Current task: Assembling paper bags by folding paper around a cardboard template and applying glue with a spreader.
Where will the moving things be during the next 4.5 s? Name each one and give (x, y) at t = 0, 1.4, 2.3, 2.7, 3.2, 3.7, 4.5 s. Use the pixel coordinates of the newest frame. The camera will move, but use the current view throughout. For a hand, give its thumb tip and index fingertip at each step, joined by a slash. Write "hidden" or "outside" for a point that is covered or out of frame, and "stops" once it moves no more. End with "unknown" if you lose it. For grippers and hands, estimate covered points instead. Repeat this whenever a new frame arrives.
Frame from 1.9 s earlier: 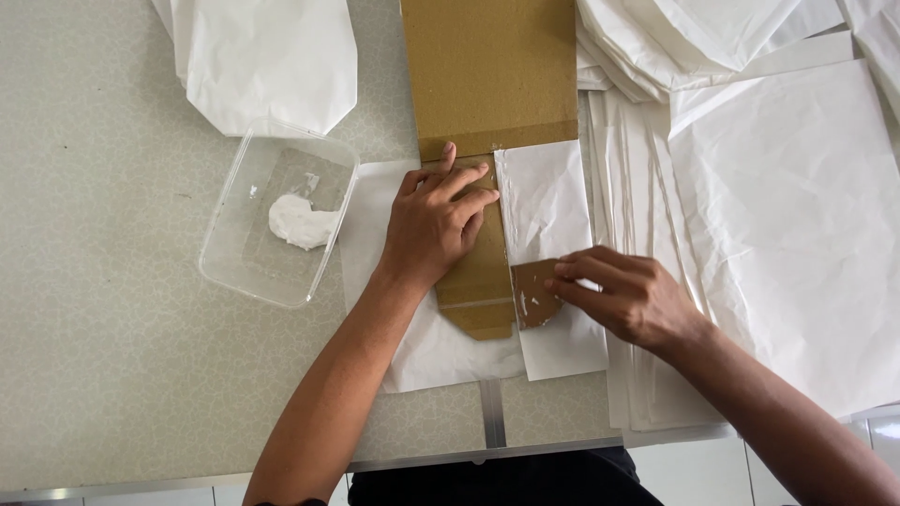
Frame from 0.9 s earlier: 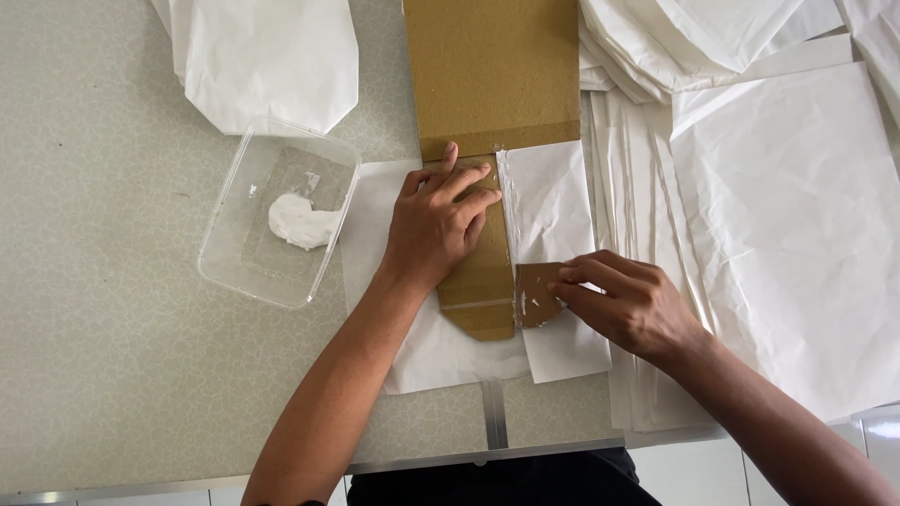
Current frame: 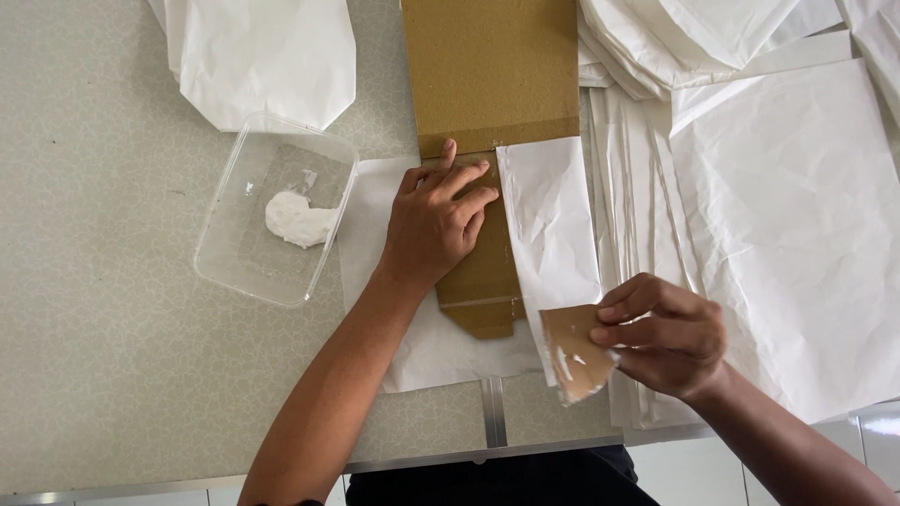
small brown glue spreader: (577, 351) (334, 172) (290, 150) stops
white paper sheet: (485, 351) (539, 286) (535, 275) (537, 263) (542, 271) (542, 275) (420, 299)
brown cardboard template: (494, 110) (490, 91) (495, 77) (492, 93) (501, 103) (500, 100) (486, 113)
left hand: (477, 200)/(492, 197) (474, 193)/(475, 186) (469, 203)/(469, 218) (477, 199)/(490, 199) (489, 231)/(501, 189) (421, 325)/(344, 285) (416, 339)/(394, 310)
right hand: (596, 343)/(598, 338) (388, 164)/(386, 180) (353, 128)/(347, 130) (559, 118)/(583, 82) (552, 171)/(591, 93) (500, 170)/(524, 115) (350, 191)/(365, 133)

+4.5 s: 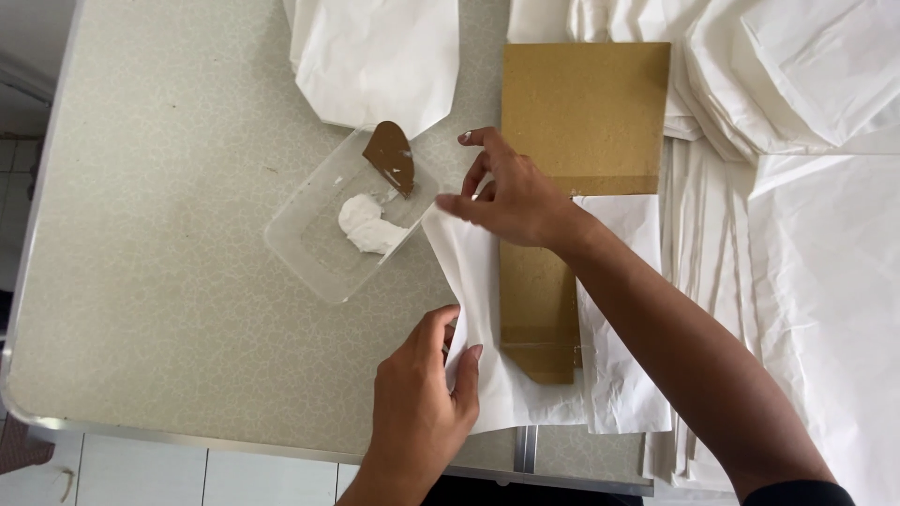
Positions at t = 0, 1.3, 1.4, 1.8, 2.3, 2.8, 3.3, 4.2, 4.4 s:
white paper sheet: (484, 309) (602, 302) (605, 303) (607, 300) (606, 289) (603, 300) (611, 296) stops
brown cardboard template: (582, 146) (576, 148) (575, 147) (583, 141) (593, 132) stops
left hand: (474, 347)/(458, 316) (570, 317)/(552, 249) (574, 320)/(557, 250) (583, 323)/(567, 245) (560, 293)/(542, 260) (560, 410)/(550, 311) (543, 380)/(540, 392) (540, 391)/(548, 392) (542, 389)/(544, 393)
right hand: (440, 196)/(460, 145) (595, 277)/(595, 221) (589, 281)/(590, 220) (585, 272)/(616, 204) (580, 259)/(599, 197) (586, 258)/(612, 193) (588, 257)/(625, 191) (593, 242)/(612, 183) (577, 241)/(605, 180)

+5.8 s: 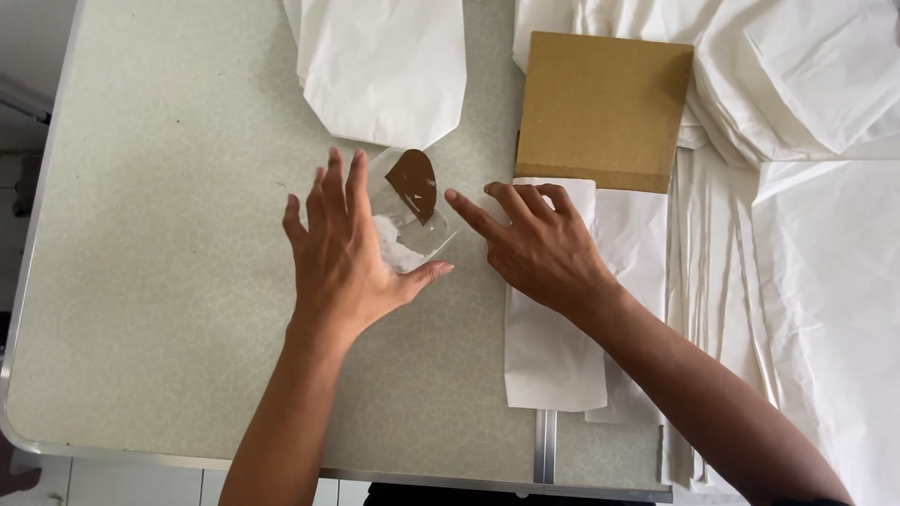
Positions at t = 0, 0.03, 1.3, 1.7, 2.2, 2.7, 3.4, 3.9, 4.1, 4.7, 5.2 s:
white paper sheet: (570, 330) (570, 330) (570, 330) (570, 330) (633, 290) (654, 298) (654, 302) (653, 310) (650, 309) (667, 315) (669, 317)
left hand: (453, 266)/(359, 153) (450, 265)/(356, 153) (453, 269)/(356, 165) (477, 267)/(372, 162) (594, 297)/(581, 224) (592, 313)/(598, 241) (591, 377)/(609, 299) (597, 445)/(624, 355) (599, 487)/(619, 391) (580, 397)/(620, 376) (571, 318)/(587, 269)
right hand: (505, 225)/(453, 192) (510, 222)/(448, 194) (547, 215)/(467, 196) (587, 204)/(588, 142) (616, 235)/(651, 155) (615, 231)/(647, 162) (612, 228)/(629, 168) (595, 230)/(634, 170) (594, 230)/(635, 170) (596, 223)/(634, 175) (602, 225)/(614, 183)

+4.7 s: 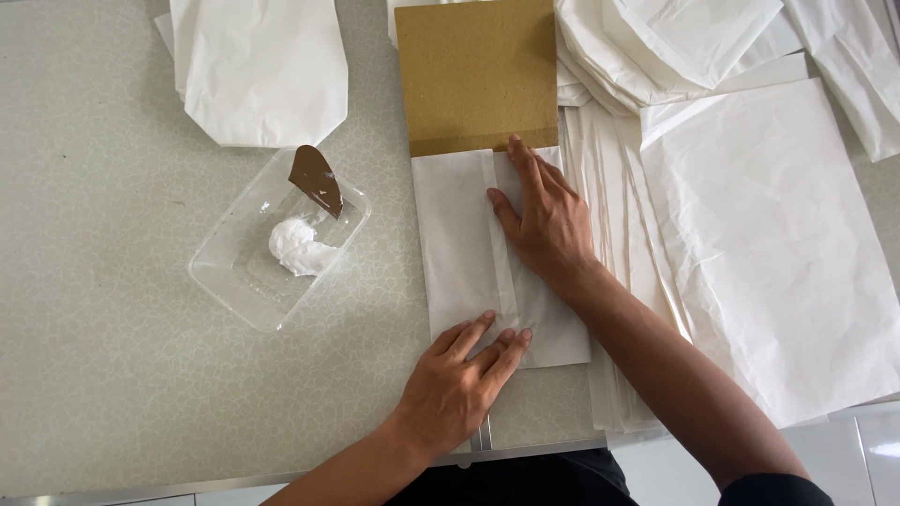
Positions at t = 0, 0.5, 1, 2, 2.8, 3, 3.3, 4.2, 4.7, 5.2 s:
left hand: (494, 360)/(526, 333) (475, 286)/(481, 236) (474, 277)/(469, 209) (475, 228)/(480, 182) (475, 228)/(480, 179) (474, 228)/(479, 178) (475, 228)/(479, 179) (475, 228)/(481, 175) (472, 236)/(480, 185) (476, 241)/(479, 183)
right hand: (491, 192)/(512, 139) (497, 192)/(495, 149) (501, 204)/(497, 133) (511, 319)/(497, 267) (494, 385)/(498, 328) (450, 410)/(431, 354) (433, 446)/(404, 404) (512, 370)/(526, 272) (498, 154)/(496, 91) (487, 187)/(486, 145)

